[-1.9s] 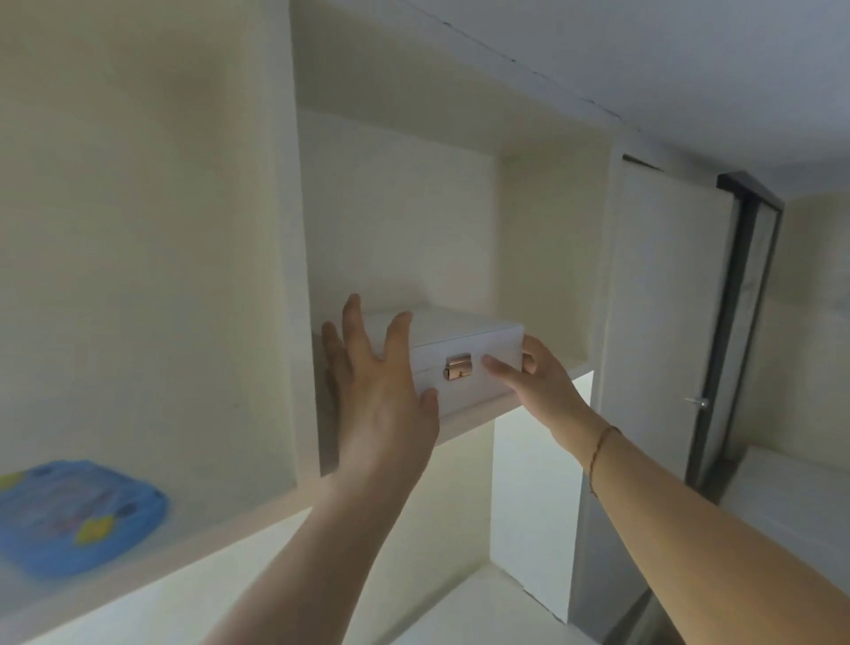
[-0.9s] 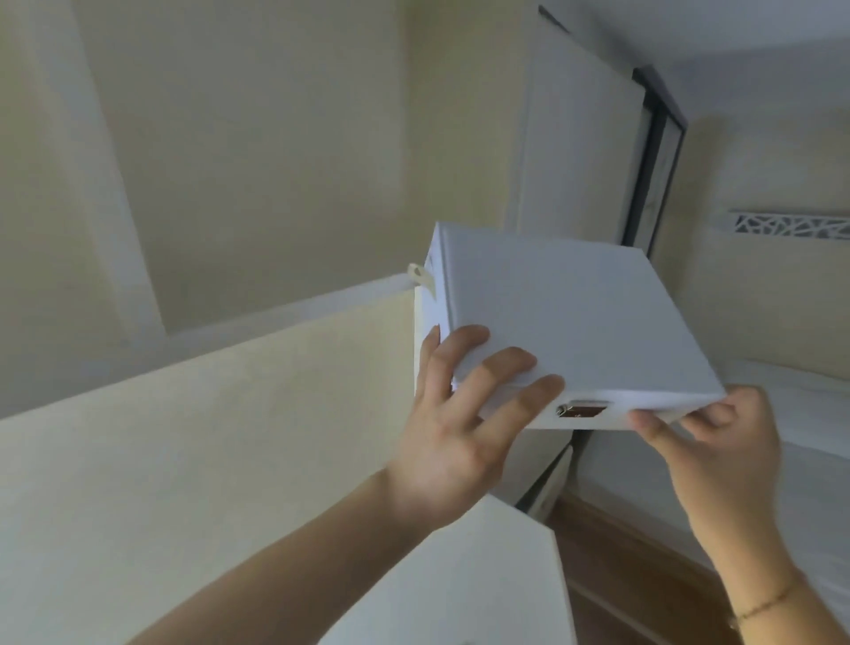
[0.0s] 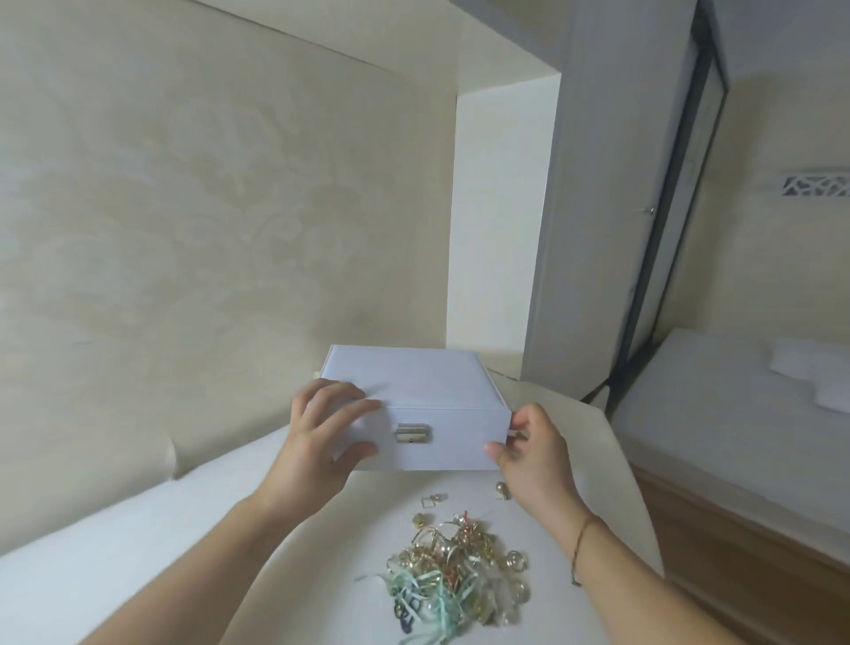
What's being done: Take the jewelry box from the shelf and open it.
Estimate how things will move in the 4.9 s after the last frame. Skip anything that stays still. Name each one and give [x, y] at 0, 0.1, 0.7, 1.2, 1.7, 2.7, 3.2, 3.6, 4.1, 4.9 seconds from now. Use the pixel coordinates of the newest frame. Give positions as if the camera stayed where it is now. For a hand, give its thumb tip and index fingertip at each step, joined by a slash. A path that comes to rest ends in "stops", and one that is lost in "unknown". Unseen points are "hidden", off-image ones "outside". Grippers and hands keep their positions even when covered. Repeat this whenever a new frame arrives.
white jewelry box: [416, 406] [398, 413] [376, 432] [381, 427] [373, 418] [371, 427] [359, 438] [357, 442] [356, 436] [347, 425]
jewelry box insert tray: hidden hidden hidden hidden hidden [325, 402] [325, 402] [325, 402] [317, 432] [352, 424]
pile of earrings: [458, 575] [458, 575] [441, 591] [442, 582] [451, 559] stops
mint green ribbon earrings: [428, 598] [428, 598] [428, 598] [425, 606] [404, 580] stops
left hand: [373, 437]/[375, 399] [358, 445]/[359, 407] [333, 470]/[337, 430] [341, 465]/[342, 432] [334, 447]/[330, 431] [321, 351]/[309, 332] [298, 309]/[277, 288] [289, 372]/[272, 338] [288, 422]/[303, 412] [285, 361]/[278, 412]
right hand: [490, 447]/[506, 433] [475, 453]/[490, 439] [410, 520]/[417, 500] [408, 567]/[414, 517] [353, 458]/[394, 473] [439, 423]/[451, 415] [431, 483]/[426, 483] [448, 518]/[429, 501] [342, 430]/[344, 423] [327, 398]/[338, 386]

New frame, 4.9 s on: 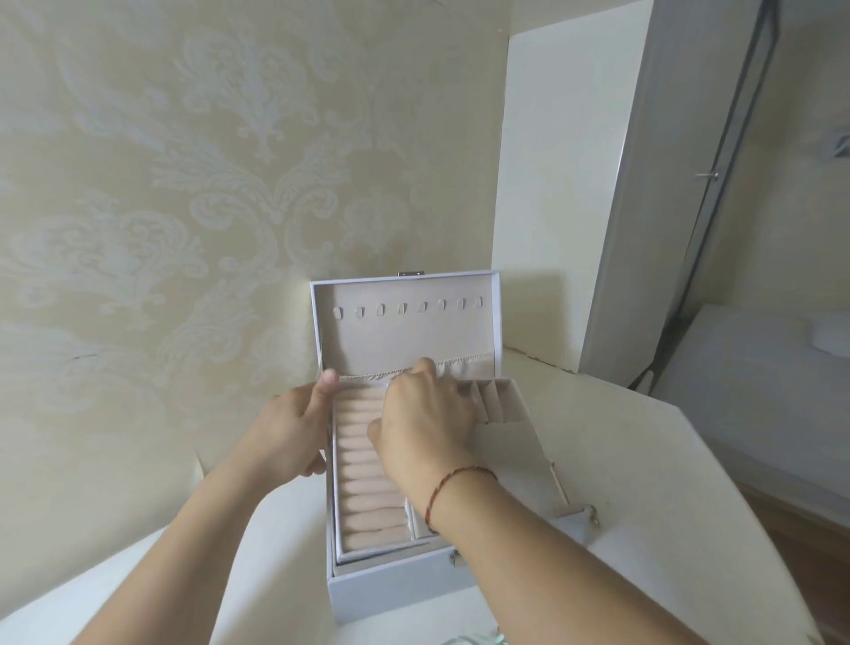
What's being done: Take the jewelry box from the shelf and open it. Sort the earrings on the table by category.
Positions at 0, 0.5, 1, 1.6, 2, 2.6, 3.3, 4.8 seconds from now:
white jewelry box: [418, 446] [432, 455] [430, 430] [420, 428] [422, 406] [429, 413] [468, 399] [468, 399]
jewelry box insert tray: [445, 459] [582, 351] [611, 428] [630, 440] [630, 440] [618, 422] [636, 436] [649, 457]
pile of earrings: [564, 617] [564, 617] [564, 617] outside outside outside stops
mint green ribbon earrings: outside outside outside outside outside outside outside [506, 505]
left hand: [335, 366]/[326, 425] [350, 382]/[320, 377] [514, 536]/[493, 505] [477, 496]/[487, 489] [485, 487]/[490, 476] [536, 544]/[518, 485] [430, 505]/[457, 464] [499, 473]/[506, 496]
right hand: [386, 409]/[396, 393] [564, 274]/[602, 312] [552, 396]/[564, 396] [586, 598]/[570, 557] outside/[497, 569] [623, 464]/[621, 430] [671, 487]/[660, 469] [527, 520]/[518, 504]

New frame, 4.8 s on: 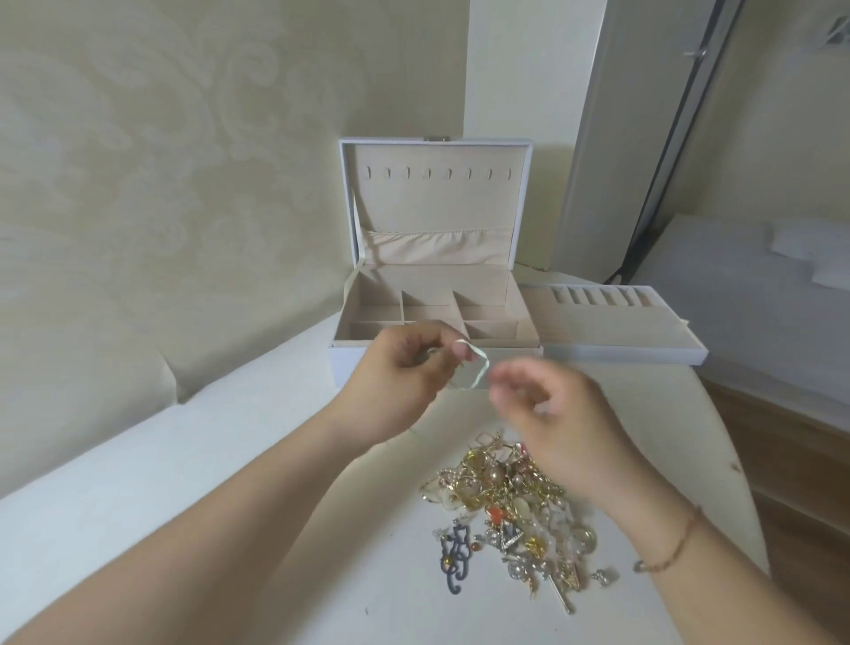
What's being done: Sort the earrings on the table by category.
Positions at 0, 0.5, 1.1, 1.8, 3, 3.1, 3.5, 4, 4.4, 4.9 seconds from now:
pile of earrings: [511, 512] [465, 614] [500, 636] stops
mint green ribbon earrings: [467, 366] [446, 404] [446, 427] [495, 407] [406, 420] [396, 418] [356, 410] stops
gold spiral earring: hidden hidden hidden hidden hidden hidden hidden hidden [566, 519] [513, 407]
silver ball earring: hidden hidden hidden hidden hidden hidden [484, 564] [477, 547] [496, 515] [504, 522]
left hand: [463, 345]/[469, 364] [460, 427]/[472, 394] [436, 387]/[456, 378] [363, 380]/[386, 388] [383, 379]/[403, 379] [423, 421]/[441, 422] [480, 574]/[494, 553] [457, 562]/[498, 547] [468, 496]/[504, 494] [488, 397]/[495, 382]
right hand: [489, 383]/[481, 372] outside/[420, 582] [460, 422]/[466, 422] [544, 369]/[535, 393] [436, 415]/[406, 391] [463, 437]/[442, 427] [550, 600]/[542, 574] [574, 637]/[582, 634] [519, 514]/[508, 502] [496, 420]/[501, 398]

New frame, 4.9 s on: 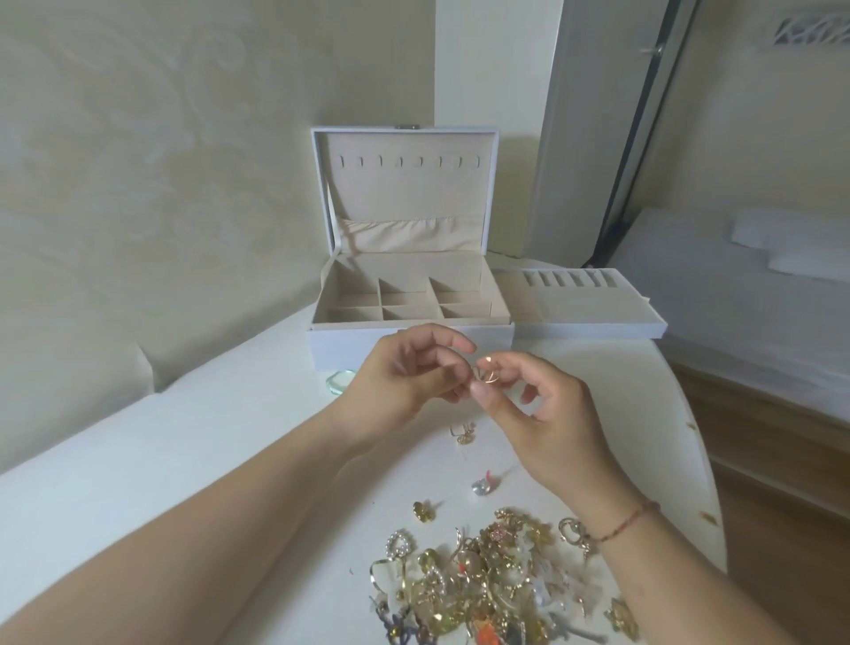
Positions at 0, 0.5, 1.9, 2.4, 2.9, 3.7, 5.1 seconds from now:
gold spiral earring: [486, 374] [563, 361] [473, 392] stops
second gold spiral earring: hidden hidden hidden hidden [407, 607] [500, 379] [468, 397]
gold pearl earring: [567, 399] [567, 399] [567, 399] [567, 399] [567, 399] hidden [546, 388]
left hand: [463, 368]/[469, 354] [469, 439]/[470, 423] [430, 385]/[432, 382] [428, 386]/[429, 382] [431, 386]/[433, 385] [436, 391]/[440, 388] [462, 391]/[453, 392]
right hand: [471, 388]/[476, 368] [556, 351]/[537, 354] [406, 584]/[418, 580] unknown

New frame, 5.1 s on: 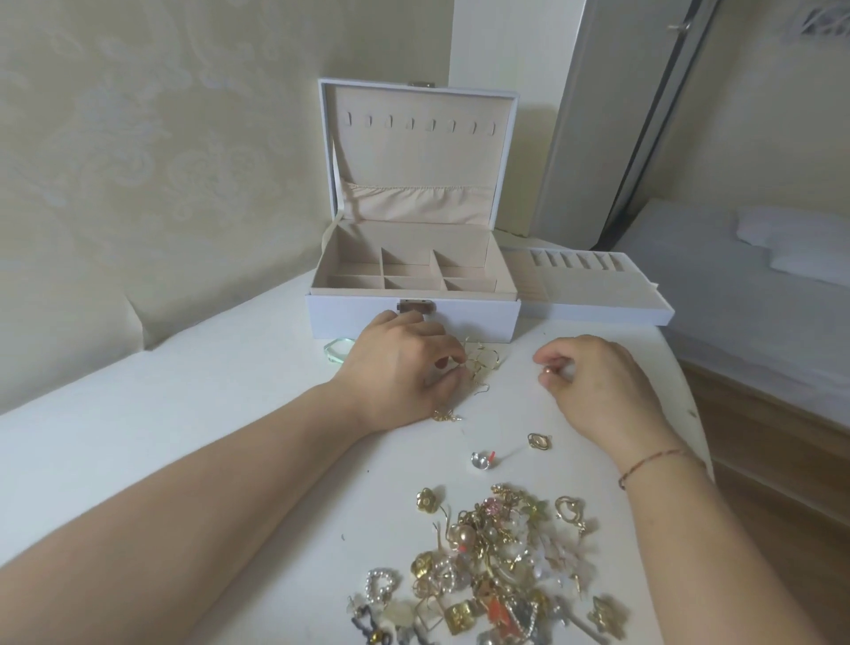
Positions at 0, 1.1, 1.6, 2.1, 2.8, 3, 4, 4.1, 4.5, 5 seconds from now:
mint green ribbon earrings: [339, 351] [339, 351] [339, 351] [321, 364] [295, 383] [291, 390] [290, 373] [290, 371] [289, 364] [289, 364]
gold spiral earring: [481, 362] [481, 362] [481, 362] [481, 362] [464, 367] [421, 374] [397, 374] [398, 372] [400, 363] [402, 354]
second gold spiral earring: [478, 372] [478, 372] [478, 372] [478, 372] [456, 377] [418, 383] [402, 384] [403, 382] [406, 373] [411, 363]
gold pearl earring: [550, 370] [548, 373] [548, 373] hidden hidden hidden [460, 362] [454, 358] [464, 369] [464, 369]
second gold pearl earring: [462, 535] [449, 548] [551, 362] [525, 367] hidden hidden hidden hidden hidden [453, 366]
gold square dangle earring: [445, 416] [445, 416] [445, 416] [445, 416] [445, 416] [445, 416] [445, 416] [445, 416] [442, 414] [430, 498]
left hand: [465, 367]/[455, 368] [435, 349]/[447, 342] [439, 351]/[449, 348] [419, 361]/[434, 344] [346, 380]/[364, 349] [324, 414]/[363, 363] [405, 396]/[425, 378] [430, 408]/[448, 393] [444, 412]/[443, 423] [434, 497]/[438, 493]
right hand: [546, 374]/[535, 361] [432, 562]/[441, 542] [546, 355]/[544, 360] [511, 367]/[519, 375] [463, 368]/[456, 341] [426, 373]/[426, 359] [450, 367]/[453, 366] [447, 362]/[442, 363] [435, 466]/[436, 452] [570, 449]/[554, 434]

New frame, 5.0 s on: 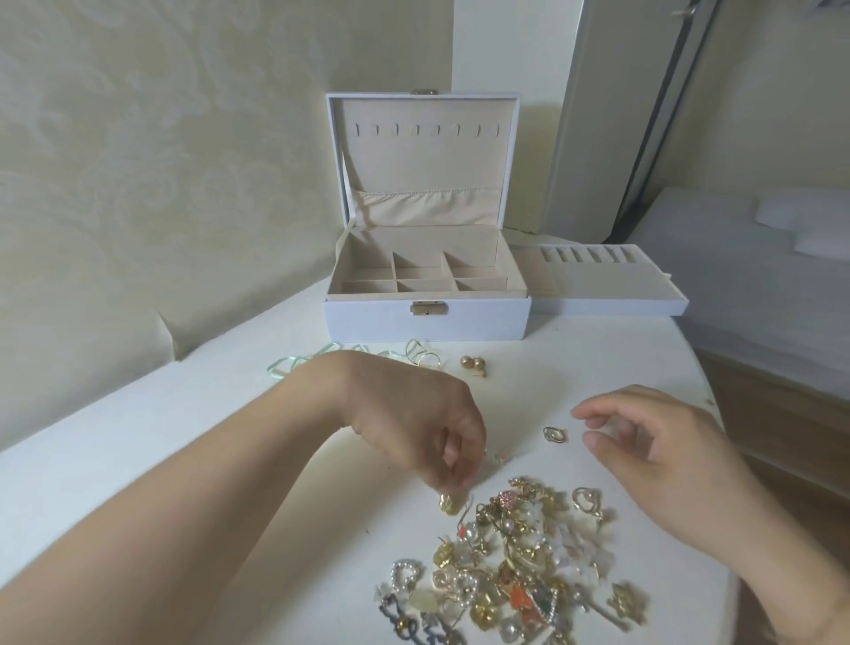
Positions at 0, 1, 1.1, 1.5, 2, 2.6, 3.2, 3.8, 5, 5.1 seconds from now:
gold oval earring: [555, 435] [516, 366] [515, 367] [515, 367] [515, 367] [515, 367] [515, 367] [515, 367] hidden hidden
gold heart earring: [587, 501] [587, 501] [587, 501] [592, 505] [551, 368] [525, 362] [525, 362] [525, 362] [525, 362] hidden
silver ball earring: [498, 452] [498, 452] [498, 452] [498, 452] [498, 452] [498, 452] [508, 387] [496, 376] [526, 399] [526, 401]
left hand: [455, 488]/[459, 485] [464, 365]/[470, 357] [469, 375]/[478, 368] [481, 414]/[502, 409] [497, 426]/[497, 427] [464, 345]/[474, 368] [512, 391]/[513, 353] [501, 376]/[505, 356] [534, 403]/[525, 379] [543, 409]/[524, 384]
right hand: [587, 439]/[570, 424] [522, 352]/[516, 353] [533, 357]/[522, 355] [599, 510]/[569, 496] [548, 364]/[547, 369] [500, 403]/[501, 402] [509, 374]/[502, 390] [442, 545]/[443, 536] [536, 367]/[526, 371] [537, 368]/[516, 373]

